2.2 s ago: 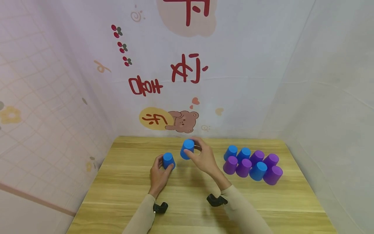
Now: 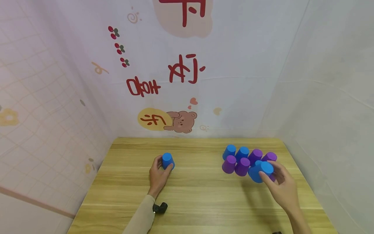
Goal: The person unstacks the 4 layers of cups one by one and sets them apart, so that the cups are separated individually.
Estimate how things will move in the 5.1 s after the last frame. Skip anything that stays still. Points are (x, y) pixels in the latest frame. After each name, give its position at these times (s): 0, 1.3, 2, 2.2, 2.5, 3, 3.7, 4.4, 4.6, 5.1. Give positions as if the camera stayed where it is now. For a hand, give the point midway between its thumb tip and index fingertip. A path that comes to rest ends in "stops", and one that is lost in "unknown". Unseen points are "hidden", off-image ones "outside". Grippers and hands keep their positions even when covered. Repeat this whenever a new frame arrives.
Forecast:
blue plastic cup: (262, 172) (277, 185) stops
blue plastic cup: (168, 161) (168, 161) (167, 161) (167, 161) (168, 161) (173, 159) (201, 165) (240, 177) (247, 180) (258, 182)
left hand: (167, 161) (167, 161) (167, 161) (167, 161) (167, 161) (173, 159) (202, 164) (242, 177) (250, 180) (262, 182)
right hand: (265, 170) (281, 182) (279, 185) stops

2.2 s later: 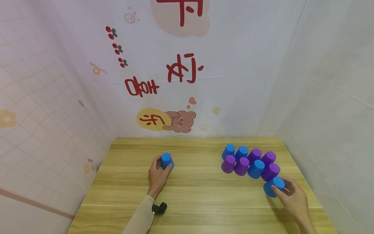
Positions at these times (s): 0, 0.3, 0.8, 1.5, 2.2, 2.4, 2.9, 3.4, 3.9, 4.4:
blue plastic cup: (167, 161) (167, 161) (172, 159) (200, 164) (239, 176) (246, 179) (257, 181) stops
left hand: (166, 161) (167, 161) (172, 159) (201, 164) (242, 177) (249, 179) (261, 182) stops

